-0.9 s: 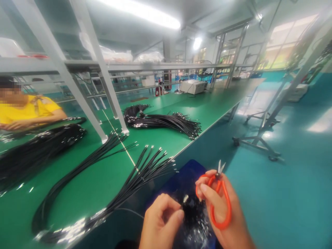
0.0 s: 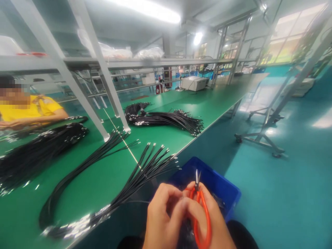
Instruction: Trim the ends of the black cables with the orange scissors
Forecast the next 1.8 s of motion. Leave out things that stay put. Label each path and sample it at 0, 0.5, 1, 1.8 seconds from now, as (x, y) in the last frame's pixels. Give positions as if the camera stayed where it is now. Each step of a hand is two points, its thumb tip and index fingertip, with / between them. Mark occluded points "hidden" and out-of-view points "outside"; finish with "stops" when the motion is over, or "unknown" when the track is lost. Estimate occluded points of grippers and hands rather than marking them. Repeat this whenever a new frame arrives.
left hand: (184, 198)/(182, 199) (181, 191)/(178, 196) (181, 189)/(177, 196) (166, 193)/(176, 189)

